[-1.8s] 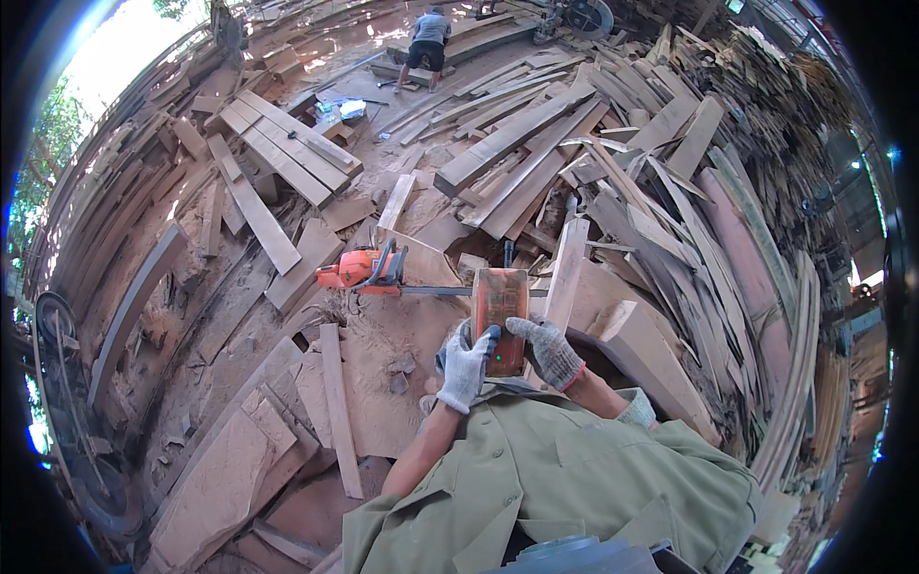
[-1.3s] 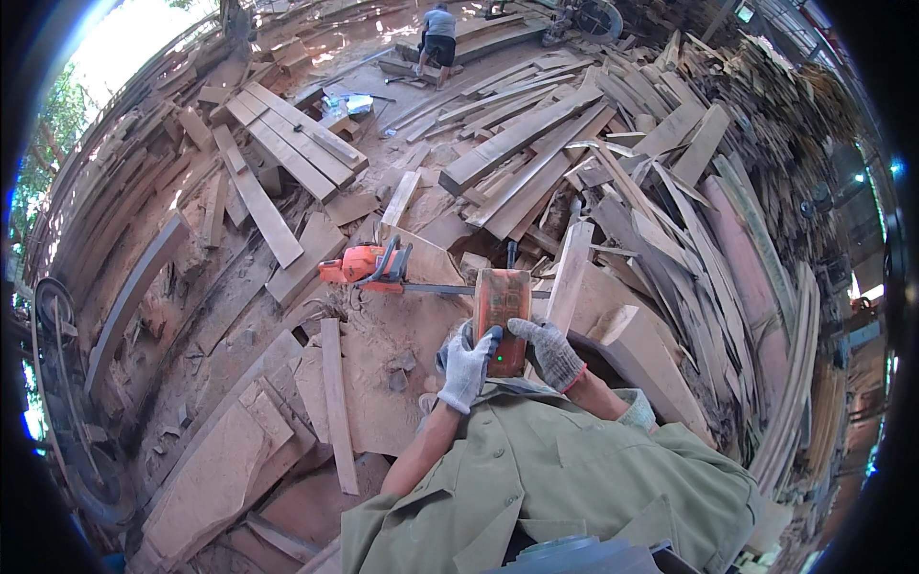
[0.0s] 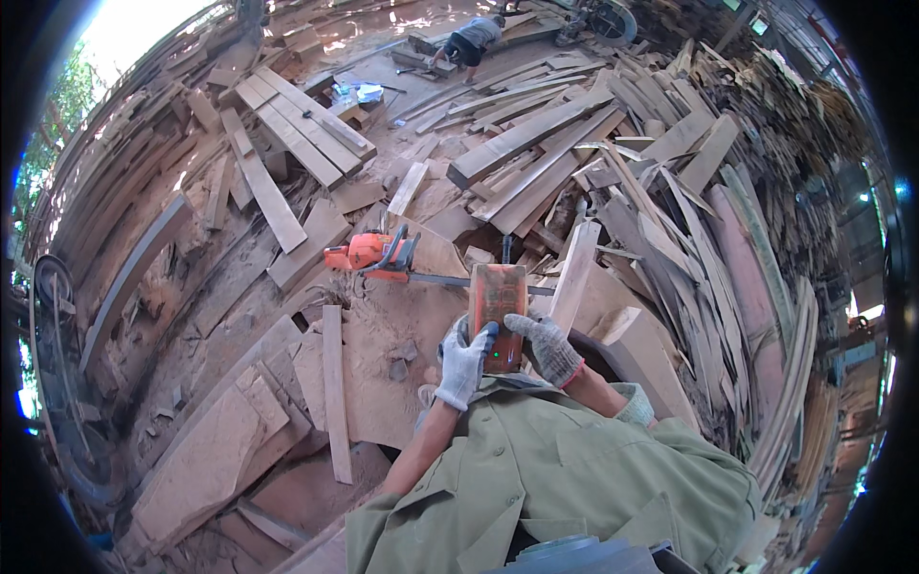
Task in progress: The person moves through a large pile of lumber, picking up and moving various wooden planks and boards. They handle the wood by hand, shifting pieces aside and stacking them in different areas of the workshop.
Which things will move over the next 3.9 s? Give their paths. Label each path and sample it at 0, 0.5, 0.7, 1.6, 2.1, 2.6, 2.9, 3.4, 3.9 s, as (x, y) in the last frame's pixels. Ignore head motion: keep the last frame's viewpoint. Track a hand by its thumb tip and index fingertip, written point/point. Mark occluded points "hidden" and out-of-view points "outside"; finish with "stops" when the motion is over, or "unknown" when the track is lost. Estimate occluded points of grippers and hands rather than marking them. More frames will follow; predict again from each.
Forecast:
orange remote control in plastic wrap: (498, 313) (494, 313) (494, 312) (489, 311) (420, 317) (381, 334) (391, 338) (374, 289) (392, 281)
light green lifting strap: (635, 403) (634, 405) (634, 405) (621, 414) (611, 404) (608, 436) (603, 419) (598, 178) (535, 46)
left hand: (493, 325)/(489, 317) (491, 325)/(487, 316) (489, 325)/(487, 315) (481, 324)/(482, 316) (417, 330)/(416, 328) (372, 343)/(375, 345) (386, 344)/(387, 350) (370, 293)/(371, 300) (392, 288)/(392, 292)
right hand: (510, 319)/(500, 311) (506, 317)/(497, 310) (506, 317)/(496, 309) (499, 317)/(491, 308) (582, 376)/(574, 381) (578, 420)/(577, 424) (578, 409)/(579, 411) (632, 83)/(637, 91) (517, 216)/(520, 215)

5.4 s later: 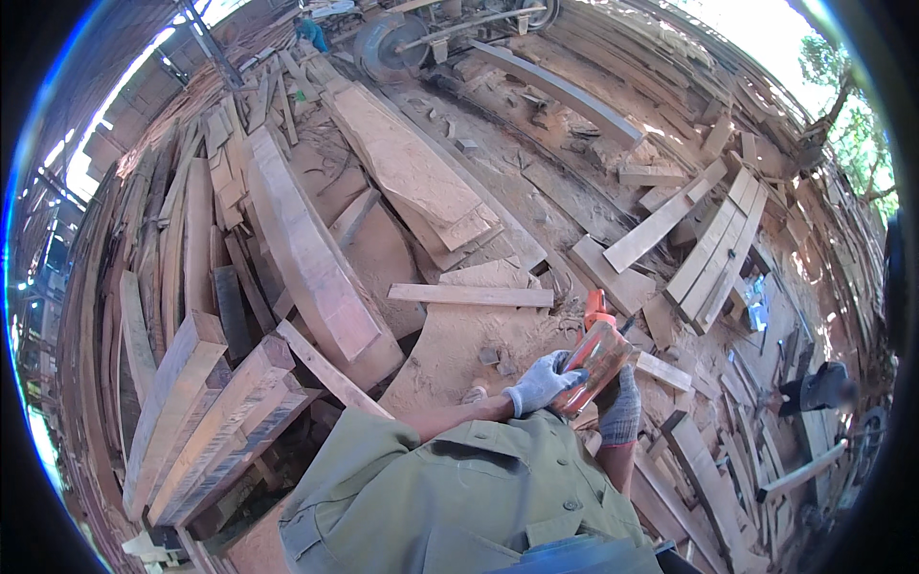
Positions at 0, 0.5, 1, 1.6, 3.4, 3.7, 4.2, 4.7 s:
orange remote control in plastic wrap: (595, 367) (621, 384) (610, 382) (598, 379) (605, 388) (606, 391) (607, 385) (585, 366)
left hand: (585, 374)/(582, 364) (613, 389)/(610, 374) (599, 388)/(599, 375) (584, 379)/(582, 378) (597, 396)/(595, 381) (599, 400)/(598, 385) (599, 392)/(598, 379) (572, 370)/(574, 368)
right hand: (628, 367)/(613, 356) (650, 384)/(639, 368) (640, 387)/(628, 374) (621, 390)/(614, 383) (635, 389)/(623, 377) (632, 392)/(620, 379) (636, 387)/(624, 376) (611, 369)/(603, 364)

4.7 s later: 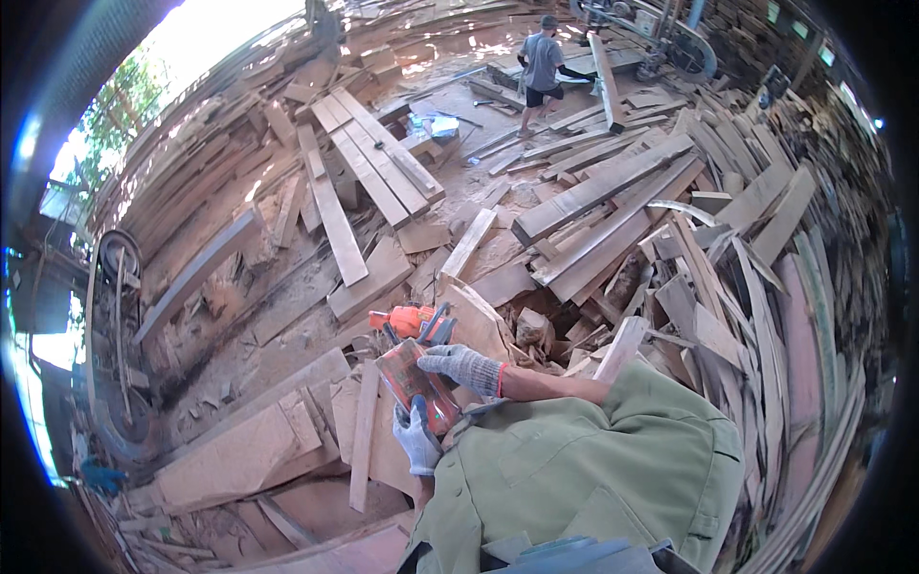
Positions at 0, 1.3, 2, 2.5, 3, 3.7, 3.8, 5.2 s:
orange remote control in plastic wrap: (416, 385) (388, 389) (406, 398) (423, 383) (434, 382) (448, 384) (451, 383) (443, 384)
left hand: (418, 399)/(419, 392) (393, 397)/(388, 398) (410, 410)/(408, 408) (422, 398)/(420, 392) (432, 395)/(433, 391) (449, 397)/(443, 390) (453, 394)/(444, 387) (446, 397)/(439, 390)
right hand: (422, 360)/(417, 364) (378, 357)/(374, 367) (402, 373)/(397, 380) (431, 360)/(426, 363) (443, 359)/(438, 363) (462, 358)/(452, 362) (468, 355)/(456, 360) (454, 357)/(446, 363)

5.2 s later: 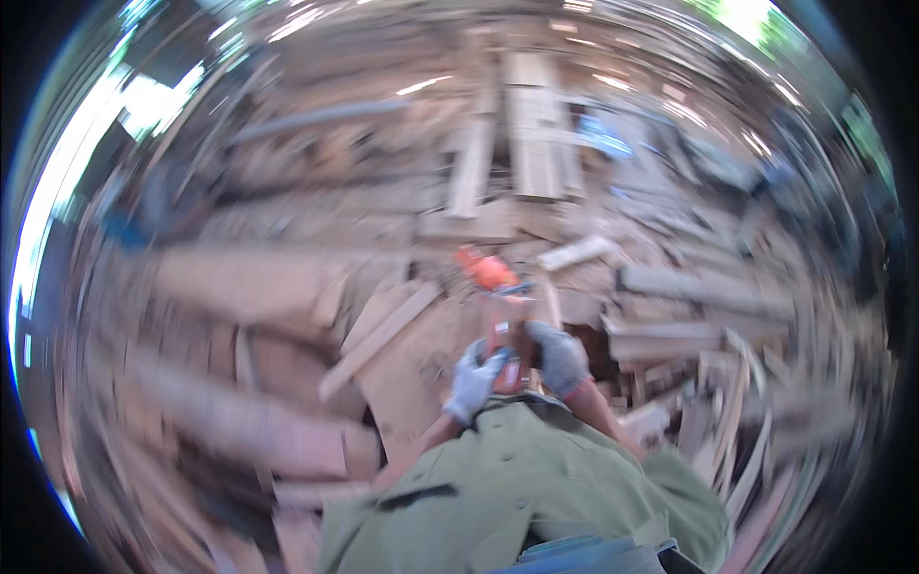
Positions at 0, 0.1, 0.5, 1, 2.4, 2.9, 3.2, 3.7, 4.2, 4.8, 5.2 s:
orange remote control in plastic wrap: (508, 340) (501, 341) (504, 334) (505, 336) (501, 340) (504, 338) (504, 339) (506, 340) (528, 333) (523, 336) (519, 338)
left hand: (503, 351)/(499, 343) (494, 351)/(492, 345) (494, 344)/(494, 340) (498, 344)/(499, 338) (494, 348)/(493, 343) (496, 346)/(496, 340) (496, 347)/(496, 341) (499, 349)/(498, 343) (525, 339)/(521, 331) (516, 342)/(515, 342) (516, 341)/(513, 343)
right hand: (535, 324)/(523, 325) (524, 324)/(514, 324) (525, 320)/(516, 320) (526, 321)/(517, 324) (523, 324)/(514, 324) (525, 323)/(516, 322) (524, 323)/(516, 323) (527, 325)/(518, 324) (553, 317)/(540, 315) (535, 320)/(529, 320) (532, 319)/(527, 322)

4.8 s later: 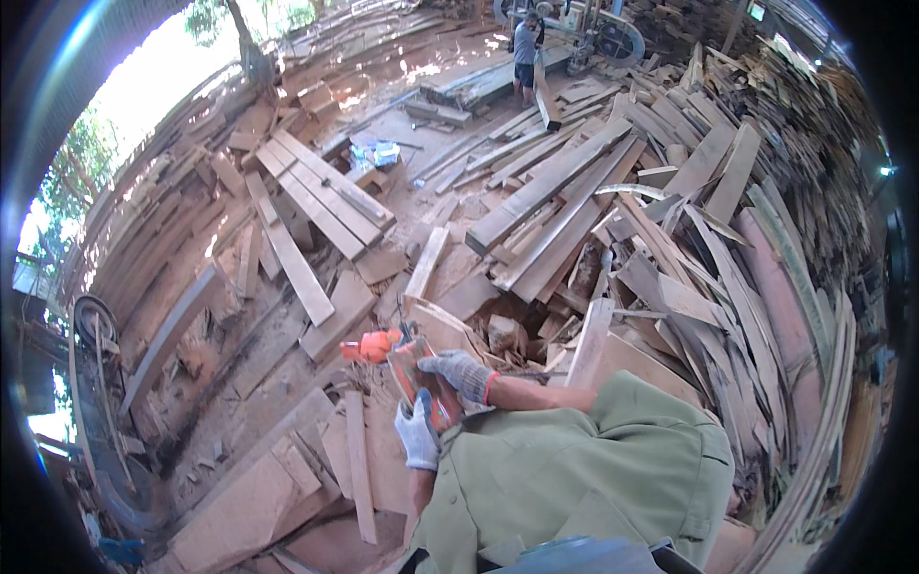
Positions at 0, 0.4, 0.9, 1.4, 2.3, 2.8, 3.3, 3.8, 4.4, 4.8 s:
right hand: (420, 363)/(418, 366) (422, 361)/(422, 365) (420, 352)/(422, 358) (417, 359)/(421, 364) (425, 357)/(425, 361) (427, 363)/(426, 368) (425, 366)/(425, 373) (425, 368)/(424, 374) (439, 378)/(431, 374) (433, 381)/(428, 377)

